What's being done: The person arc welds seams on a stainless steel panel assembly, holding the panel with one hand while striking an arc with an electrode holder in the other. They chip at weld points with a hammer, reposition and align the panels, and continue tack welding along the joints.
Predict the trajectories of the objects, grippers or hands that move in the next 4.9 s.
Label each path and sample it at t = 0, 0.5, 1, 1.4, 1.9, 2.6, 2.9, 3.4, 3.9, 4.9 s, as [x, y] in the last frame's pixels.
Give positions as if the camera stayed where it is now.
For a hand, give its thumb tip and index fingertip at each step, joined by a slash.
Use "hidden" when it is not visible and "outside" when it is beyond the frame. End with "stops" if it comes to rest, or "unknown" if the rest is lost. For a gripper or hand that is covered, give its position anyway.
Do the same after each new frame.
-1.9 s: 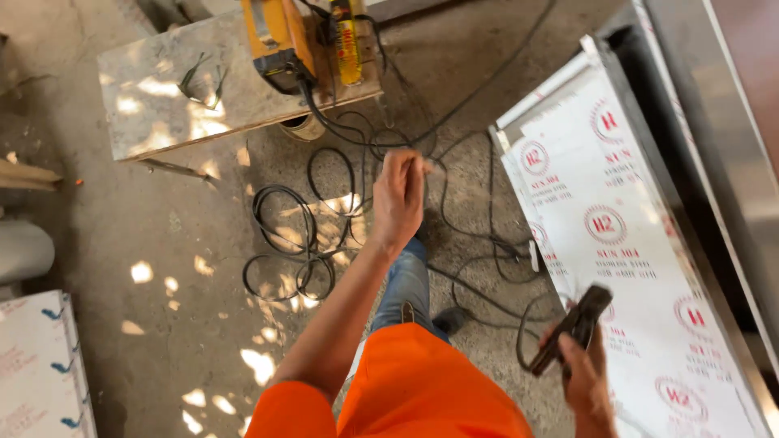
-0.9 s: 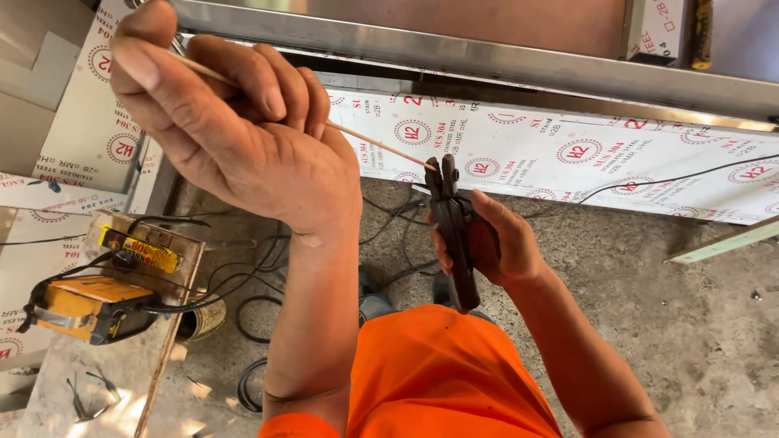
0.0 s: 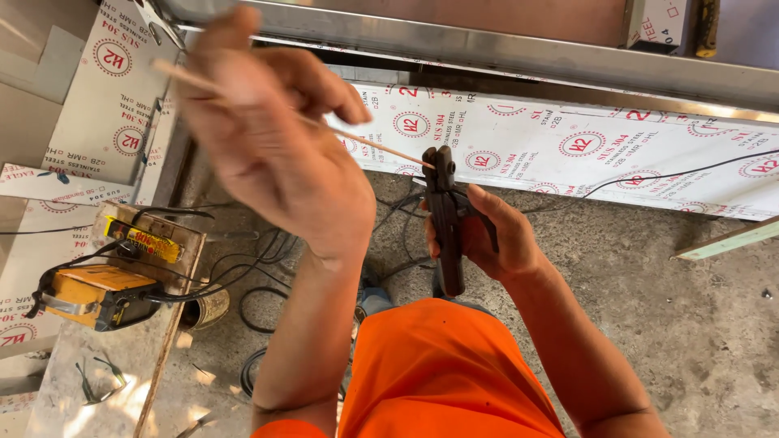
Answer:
black electrode holder: [444, 219] [459, 229] [472, 251] [515, 260] outside [734, 19] [707, 28] [702, 21] stops
long welding rod: [298, 117] [292, 114] [338, 133] [453, 153] outside outside outside outside stops
left hand: [243, 95]/[261, 52] [448, 173]/[445, 164] [468, 195]/[466, 181] [519, 207]/[517, 188] [728, 229]/[710, 270] outside/[695, 14] [692, 2]/[662, 15] outside/[656, 26] outside/[691, 39] outside/[689, 38]
right hand: [477, 184]/[425, 208] [490, 197]/[450, 210] [508, 231]/[466, 233] [550, 248]/[512, 245] outside [722, 38]/[748, 20] [702, 44]/[723, 23] [699, 39]/[721, 18] stops

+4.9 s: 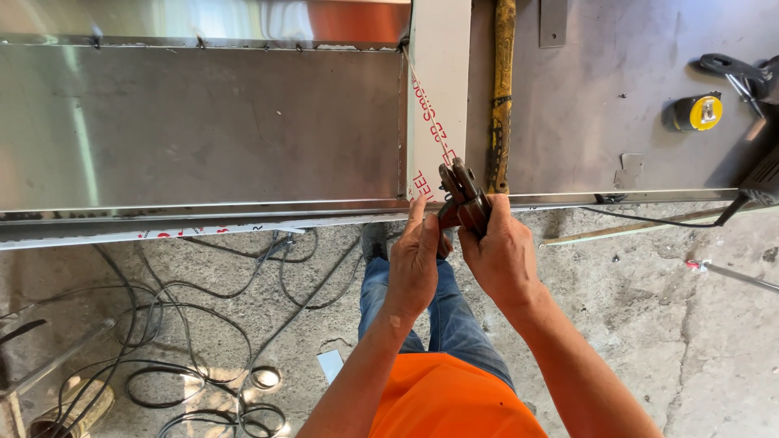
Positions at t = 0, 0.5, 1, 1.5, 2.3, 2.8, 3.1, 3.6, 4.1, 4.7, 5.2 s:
black electrode holder: [467, 200] [466, 200] [468, 205] [644, 228] [743, 178] [706, 183] [711, 181] [704, 176] [694, 175] [674, 179] [659, 180]
long welding rod: [428, 107] [429, 108] [429, 115] [623, 73] [693, 61] [654, 75] [657, 71] [650, 67] [638, 69] [618, 74] [596, 73]
yellow-handled hammer: [503, 80] [503, 80] [503, 80] [503, 80] [433, 27] outside [430, 9] outside outside outside outside
left hand: [429, 219]/[454, 240] [426, 220]/[445, 248] [427, 222]/[442, 244] [531, 141]/[508, 145] outside outside outside outside outside outside outside
right hand: [466, 226]/[484, 205] [464, 227]/[483, 203] [463, 229]/[481, 208] [601, 239]/[624, 233] [712, 190]/[721, 186] [676, 193]/[686, 188] [681, 192]/[692, 187] [674, 188]/[683, 181] [665, 188]/[675, 180] [648, 192]/[658, 185] [637, 192]/[643, 156]

